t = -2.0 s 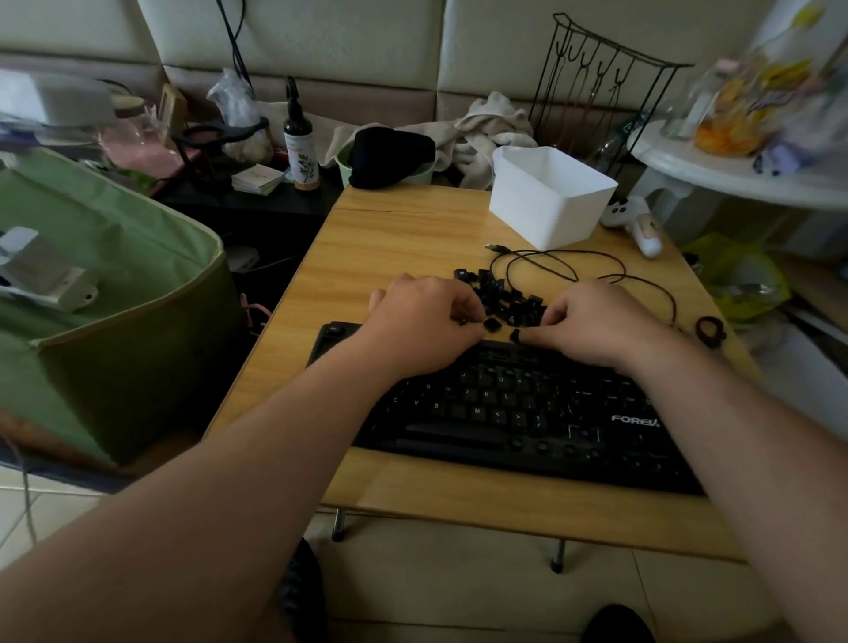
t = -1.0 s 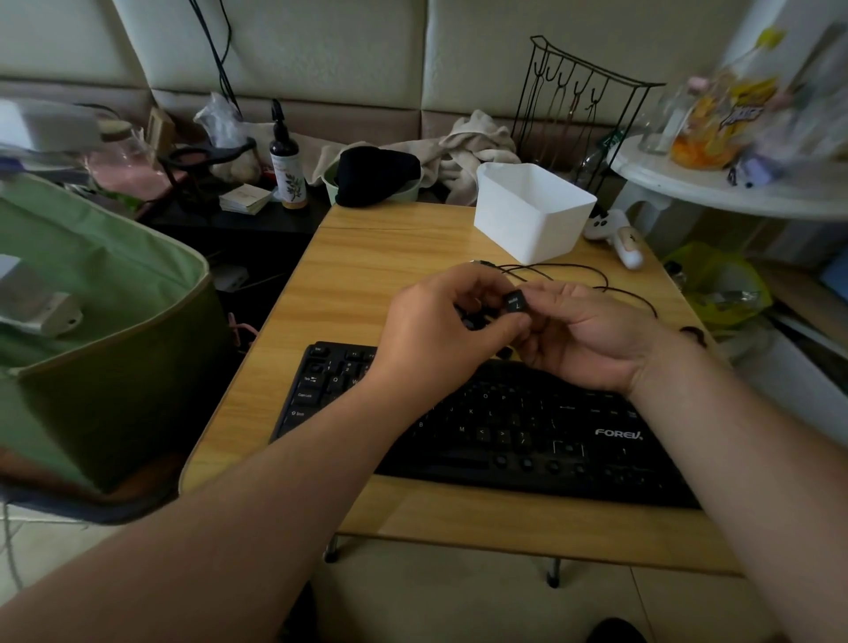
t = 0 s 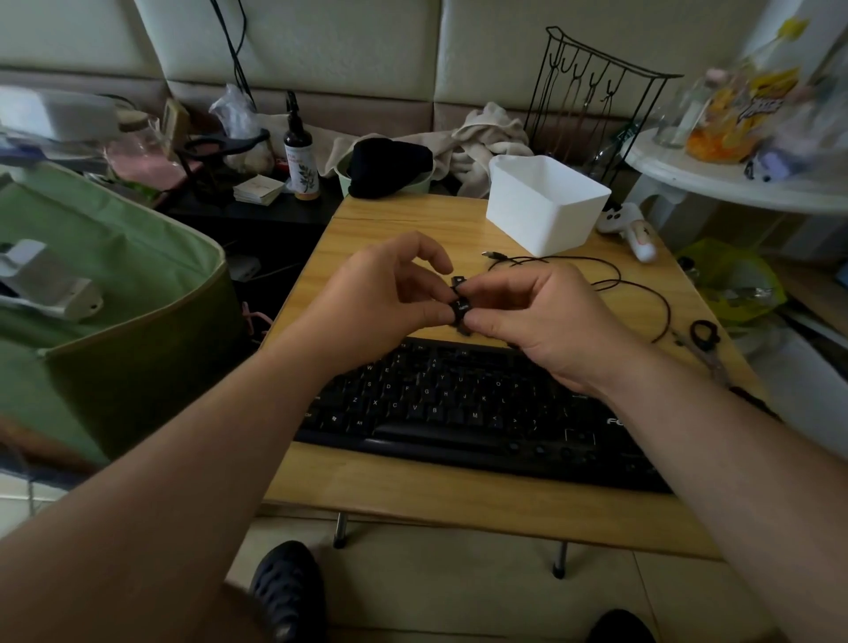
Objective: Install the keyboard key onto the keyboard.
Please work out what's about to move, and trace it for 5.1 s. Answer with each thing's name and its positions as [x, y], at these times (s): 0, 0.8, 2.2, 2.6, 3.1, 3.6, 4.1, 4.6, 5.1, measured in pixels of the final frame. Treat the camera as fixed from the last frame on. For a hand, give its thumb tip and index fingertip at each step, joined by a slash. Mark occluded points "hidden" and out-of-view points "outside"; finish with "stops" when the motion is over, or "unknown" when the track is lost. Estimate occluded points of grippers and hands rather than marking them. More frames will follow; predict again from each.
black keycap: [461, 306] [470, 321] [666, 401] [668, 404] [671, 410] [659, 399] hidden hidden hidden
black keycap: hidden hidden [476, 331] [476, 331] [476, 331] [476, 331] [472, 329] [563, 337] [593, 327]
left hand: [452, 317]/[447, 277] [467, 318]/[463, 288] [639, 417]/[648, 398] [646, 421]/[659, 405] [650, 426]/[660, 409] [627, 400]/[649, 399] [465, 332]/[475, 314] [549, 348]/[563, 327] [570, 345]/[572, 320]
right hand: [465, 322]/[458, 291] [473, 332]/[461, 315] [672, 411]/[664, 409] [672, 402]/[653, 405] [679, 412]/[663, 420] [656, 402]/[680, 405] [598, 349]/[613, 362] [562, 320]/[560, 294] [588, 318]/[592, 302]

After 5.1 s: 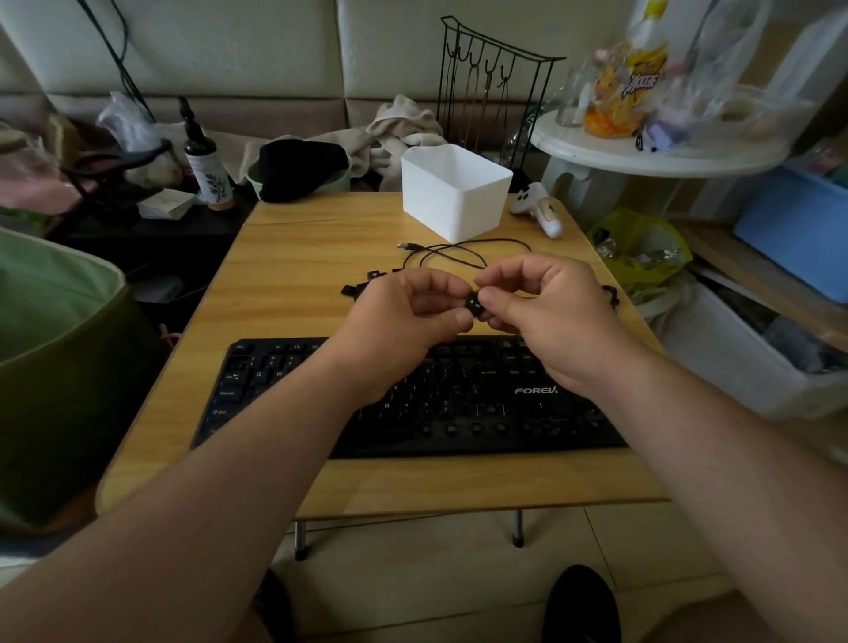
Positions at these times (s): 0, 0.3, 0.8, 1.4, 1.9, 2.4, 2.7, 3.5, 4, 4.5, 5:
black keycap: [476, 305] [473, 298] [425, 291] [390, 335] [366, 348] [370, 356] [367, 355] [366, 359] [368, 363] hidden hidden
left hand: [466, 324]/[465, 300] [459, 311]/[465, 298] [416, 288]/[420, 280] [340, 319]/[348, 304] [344, 341]/[366, 339] [353, 357]/[387, 352] [346, 353]/[378, 350] [350, 364]/[381, 361] [352, 361]/[381, 362] [338, 311]/[356, 302] [374, 307]/[360, 302]
right hand: [480, 296]/[478, 281] [480, 308]/[470, 282] [428, 302]/[423, 280] [393, 340]/[388, 330] [382, 362]/[381, 351] [385, 355]/[382, 354] [389, 351]/[385, 355] [388, 349]/[375, 356] [395, 354]/[386, 361] [378, 354]/[410, 345] [394, 299]/[419, 314]

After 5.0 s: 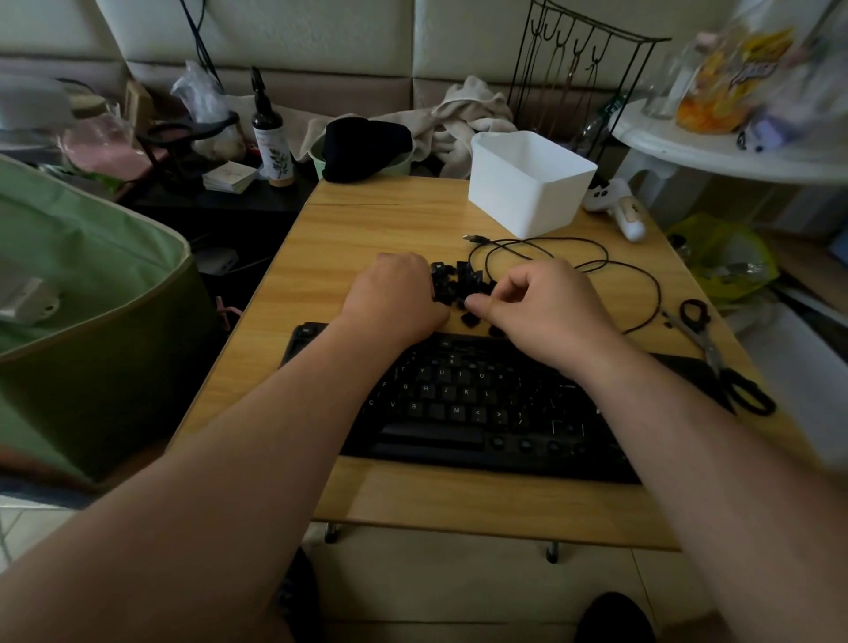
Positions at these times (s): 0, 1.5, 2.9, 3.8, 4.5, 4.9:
black keycap: hidden [458, 286] [432, 343] [445, 340] hidden hidden
left hand: [440, 301]/[424, 295] [445, 292]/[451, 285] [428, 340]/[422, 333] [441, 347]/[431, 339] [445, 309]/[468, 311] [454, 319]/[470, 316]
right hand: [467, 296]/[492, 315] [445, 304]/[453, 274] [427, 355]/[435, 347] [454, 323]/[452, 335] [464, 316]/[472, 314] [468, 323]/[473, 317]

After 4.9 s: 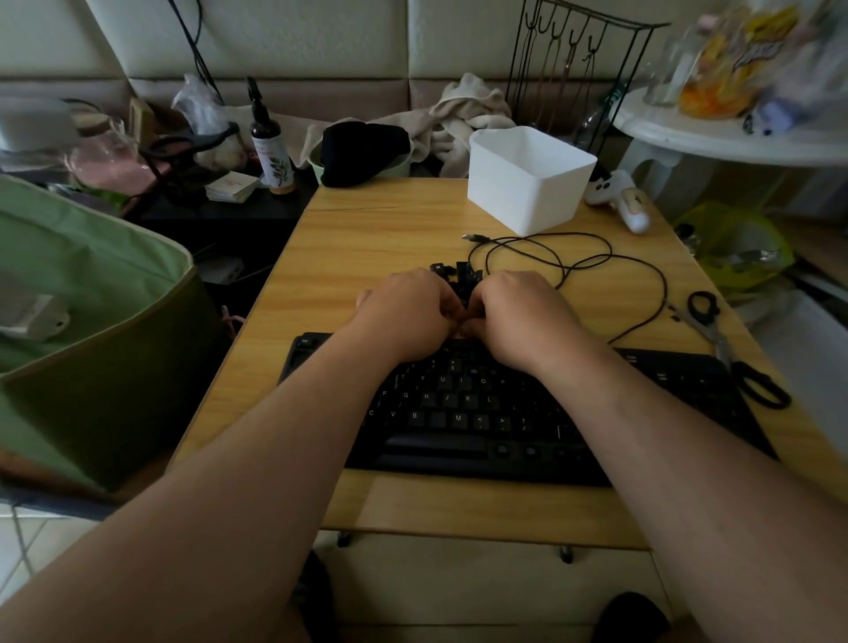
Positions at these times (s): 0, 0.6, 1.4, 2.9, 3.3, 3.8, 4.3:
black keycap: [462, 318] [485, 278] [473, 304] [466, 349] [468, 351] hidden hidden
left hand: [454, 320]/[470, 317] [484, 293]/[476, 269] [465, 307]/[465, 271] [481, 363]/[471, 341] [469, 352]/[452, 339] [480, 348]/[466, 335] [480, 304]/[478, 298]
right hand: [468, 324]/[473, 318] [489, 252]/[475, 273] [468, 315]/[462, 303] [471, 360]/[471, 360] [478, 359]/[475, 361] [525, 309]/[526, 311] [485, 322]/[496, 325]

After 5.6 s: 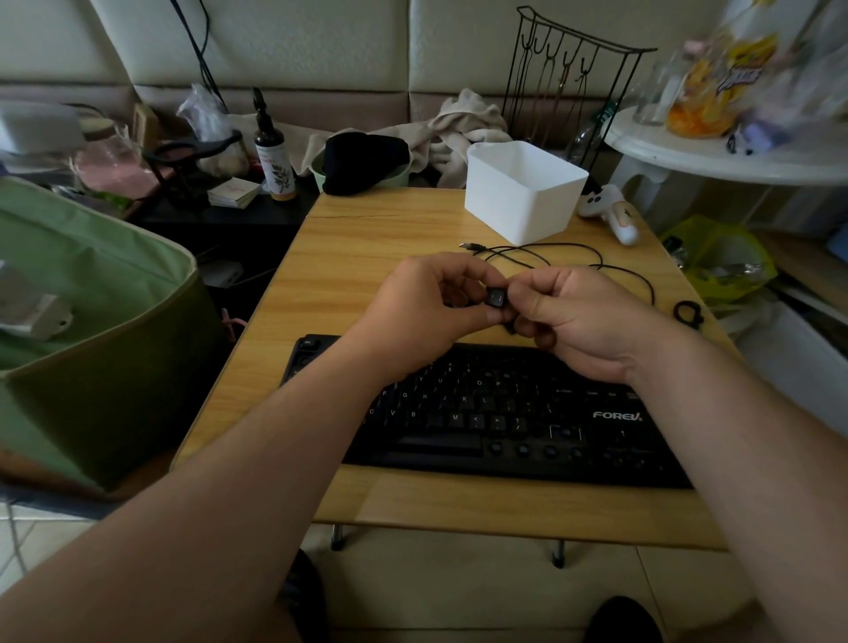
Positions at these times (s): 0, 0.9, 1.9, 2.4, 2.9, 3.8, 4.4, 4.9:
black keycap: [496, 297] [501, 301] [498, 303] [508, 340] [509, 365] stops
left hand: [501, 318]/[501, 288] [487, 302]/[505, 281] [490, 302]/[490, 310] [487, 314]/[484, 324] [482, 322]/[482, 323] [508, 359]/[500, 365] [511, 357]/[503, 363] [504, 353]/[501, 357]
right hand: [505, 295]/[490, 301] [506, 305]/[494, 286] [502, 317]/[491, 293] [509, 345]/[501, 330] [504, 371]/[498, 360] [511, 375]/[514, 372] [510, 371]/[512, 371] [509, 369]/[507, 367]

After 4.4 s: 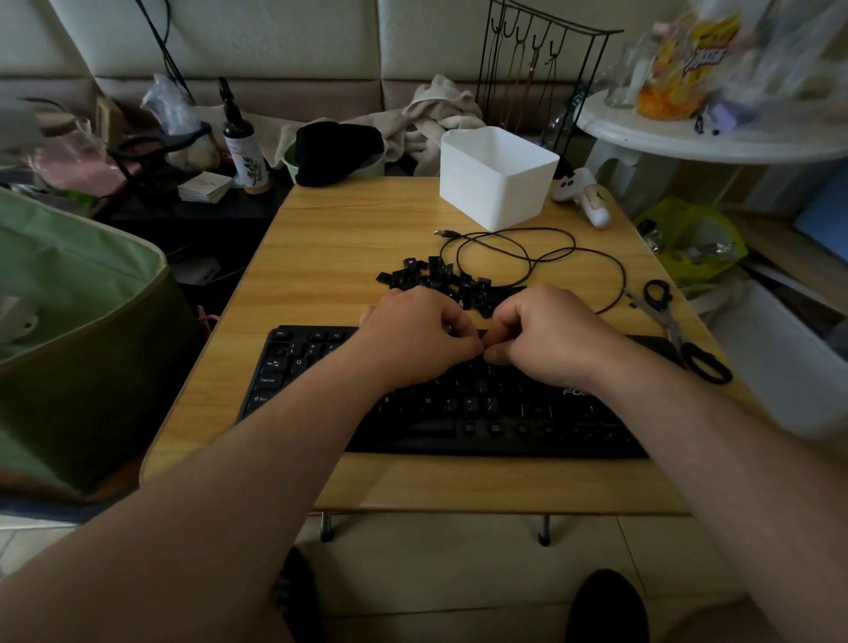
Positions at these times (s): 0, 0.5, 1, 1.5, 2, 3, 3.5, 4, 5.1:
black keycap: [482, 345] [480, 346] [471, 357] [471, 341] [495, 310] [493, 341] [481, 350] stops
left hand: [483, 340]/[476, 346] [477, 336]/[474, 341] [446, 329]/[461, 327] [447, 328]/[466, 323] [485, 313]/[489, 310] [443, 293]/[459, 295] [446, 301]/[456, 298] [445, 310]/[459, 306] [442, 310]/[459, 305]
right hand: [484, 354]/[485, 354] [483, 352]/[480, 350] [470, 354]/[457, 349] [470, 342]/[474, 345] [500, 312]/[494, 306] [493, 349]/[481, 336] [480, 354]/[474, 346] [485, 341]/[477, 346] [471, 351]/[491, 345]

